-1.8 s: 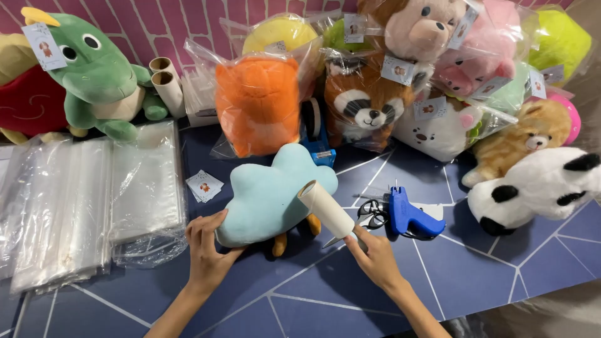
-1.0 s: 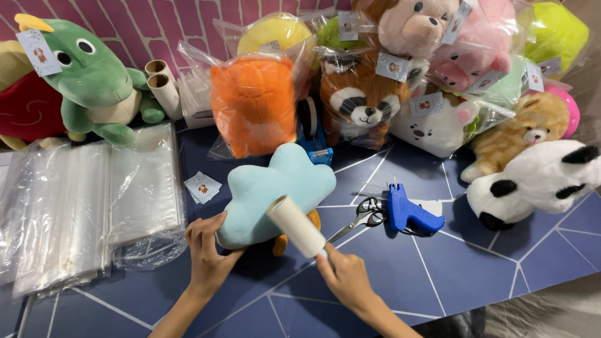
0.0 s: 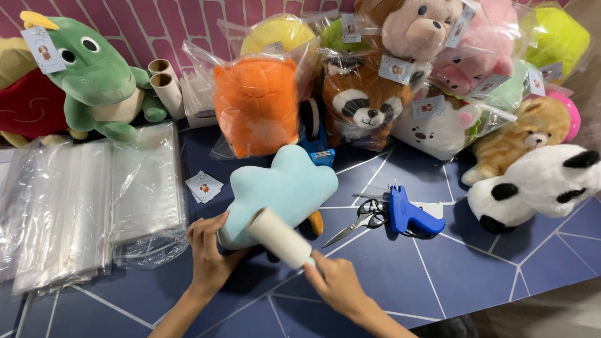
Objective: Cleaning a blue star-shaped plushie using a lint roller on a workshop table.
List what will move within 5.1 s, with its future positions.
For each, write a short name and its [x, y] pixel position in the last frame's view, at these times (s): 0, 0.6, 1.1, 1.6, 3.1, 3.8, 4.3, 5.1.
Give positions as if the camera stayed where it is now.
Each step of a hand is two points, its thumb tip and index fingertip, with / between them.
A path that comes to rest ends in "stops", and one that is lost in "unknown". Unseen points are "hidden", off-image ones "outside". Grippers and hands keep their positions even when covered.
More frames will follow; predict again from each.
white lint roller: [281, 238] [331, 195] [310, 209] [324, 203] [295, 213] [311, 203] [312, 202] [274, 237]
left hand: [253, 244]/[224, 217] [249, 240]/[223, 216] [249, 239]/[223, 216] [251, 239]/[223, 217] [252, 244]/[221, 208] [229, 226]/[229, 221] [197, 239]/[212, 240] [241, 244]/[220, 214]
right hand: [307, 266]/[311, 265] [344, 227]/[341, 243] [329, 241]/[326, 231] [340, 236]/[341, 228] [317, 246]/[319, 244] [330, 234]/[337, 240] [331, 234]/[334, 238] [300, 263]/[309, 261]

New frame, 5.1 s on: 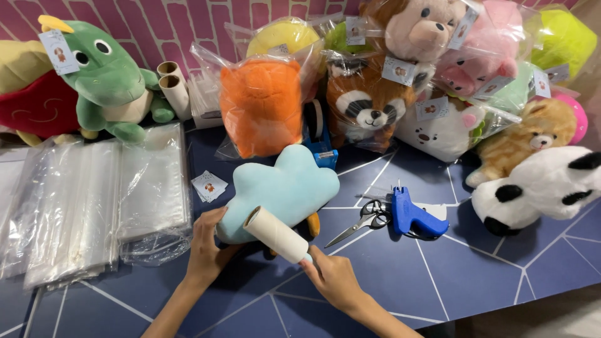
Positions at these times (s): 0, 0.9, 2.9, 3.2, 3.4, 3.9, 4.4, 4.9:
white lint roller: [278, 236] [270, 220] [290, 199] [289, 200] [295, 197] [302, 206] [294, 205] [276, 215]
right hand: [304, 261]/[312, 260] [296, 246]/[307, 245] [312, 226]/[317, 227] [310, 228]/[317, 227] [320, 228]/[322, 231] [322, 237]/[323, 233] [316, 233]/[316, 223] [305, 237]/[308, 224]

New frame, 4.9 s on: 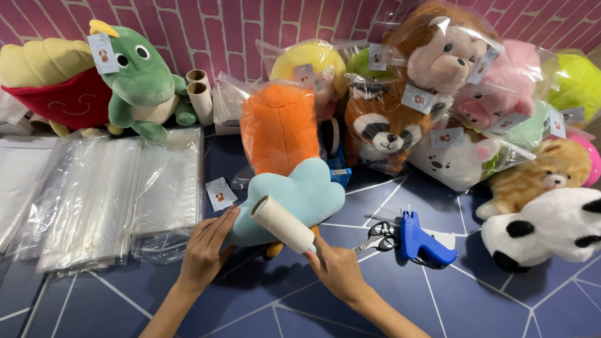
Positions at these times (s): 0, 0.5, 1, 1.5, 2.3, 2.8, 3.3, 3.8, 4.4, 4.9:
white lint roller: [285, 225] [291, 220] [332, 190] [317, 201] [310, 203] [329, 184] [293, 208] [276, 230] [292, 203] [289, 218]
left hand: [236, 233]/[237, 212] [244, 241]/[236, 215] [239, 235]/[242, 224] [241, 233]/[245, 228] [238, 232]/[248, 227] [235, 232]/[248, 226] [243, 238]/[246, 221] [244, 237]/[239, 218] [246, 237]/[239, 224] [245, 237]/[235, 218]
right hand: [311, 250]/[315, 238] [315, 247]/[320, 240] [347, 229]/[357, 240] [336, 238]/[345, 246] [330, 239]/[334, 241] [341, 224]/[354, 229] [318, 240]/[322, 230] [305, 255]/[317, 249] [312, 241]/[320, 235] [312, 251]/[319, 243]

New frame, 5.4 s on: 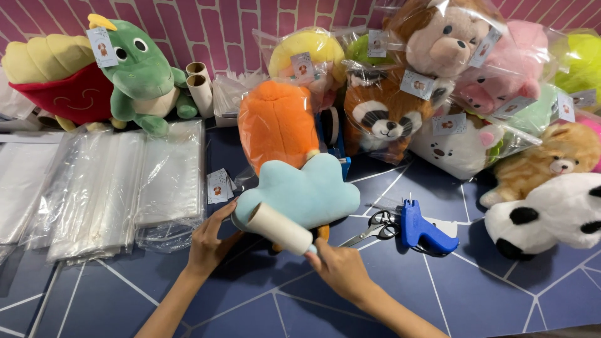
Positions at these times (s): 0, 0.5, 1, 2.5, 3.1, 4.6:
white lint roller: [281, 230] [269, 245] [296, 222] [345, 198] [287, 220] [336, 195]
left hand: [245, 229]/[233, 206] [242, 230]/[235, 207] [248, 230]/[238, 211] stops
right hand: [309, 254]/[321, 249] [301, 262]/[314, 257] [319, 251]/[324, 243] [358, 239]/[355, 224] [310, 246]/[321, 243] [349, 233]/[345, 225]

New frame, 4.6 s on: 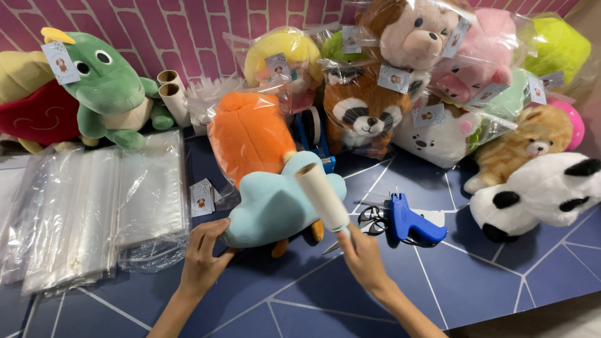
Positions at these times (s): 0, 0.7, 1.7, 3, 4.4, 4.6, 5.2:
white lint roller: [323, 196] [334, 195] [333, 169] [340, 185] [344, 194] [364, 198] [357, 193]
right hand: [340, 234]/[335, 225] [347, 230]/[347, 216] [344, 203]/[351, 210] [352, 216]/[346, 224] [358, 228]/[356, 243] [374, 231]/[375, 251] [369, 225]/[377, 239]

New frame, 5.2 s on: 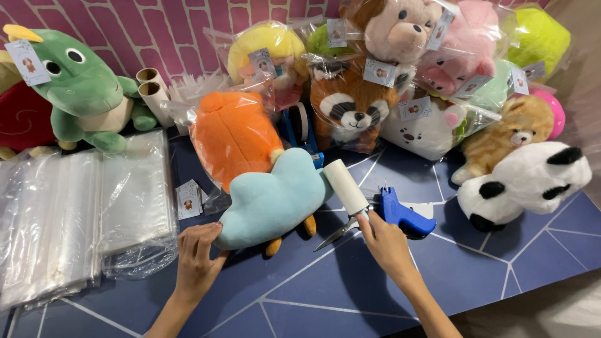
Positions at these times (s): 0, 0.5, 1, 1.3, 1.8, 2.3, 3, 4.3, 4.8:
white lint roller: [347, 188] [339, 198] [309, 221] [339, 198] [343, 191] [328, 195] [315, 199] [268, 227] [260, 232]
right hand: [360, 220]/[367, 233] [354, 228]/[355, 232] [333, 245]/[339, 235] [349, 233]/[350, 219] [352, 225]/[352, 209] [343, 228]/[341, 223] [330, 232]/[328, 217] [300, 243]/[308, 233] [292, 249]/[303, 239]

